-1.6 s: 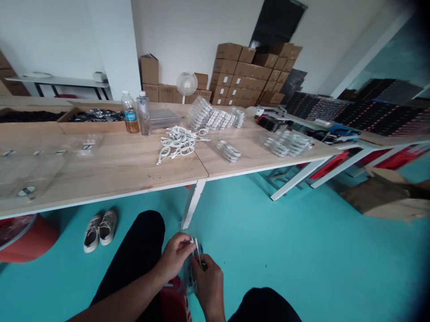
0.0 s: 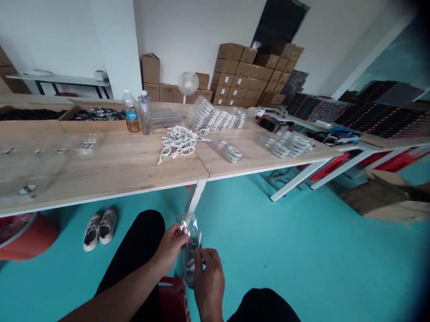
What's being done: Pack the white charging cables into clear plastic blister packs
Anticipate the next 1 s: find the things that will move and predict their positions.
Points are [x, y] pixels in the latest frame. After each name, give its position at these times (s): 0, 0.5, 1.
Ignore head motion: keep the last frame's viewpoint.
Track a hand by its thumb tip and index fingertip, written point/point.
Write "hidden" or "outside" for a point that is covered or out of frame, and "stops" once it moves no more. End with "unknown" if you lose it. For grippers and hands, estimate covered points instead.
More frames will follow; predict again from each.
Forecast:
left hand: [193, 233]/[189, 234] [197, 235]/[197, 233] [196, 238]/[198, 234]

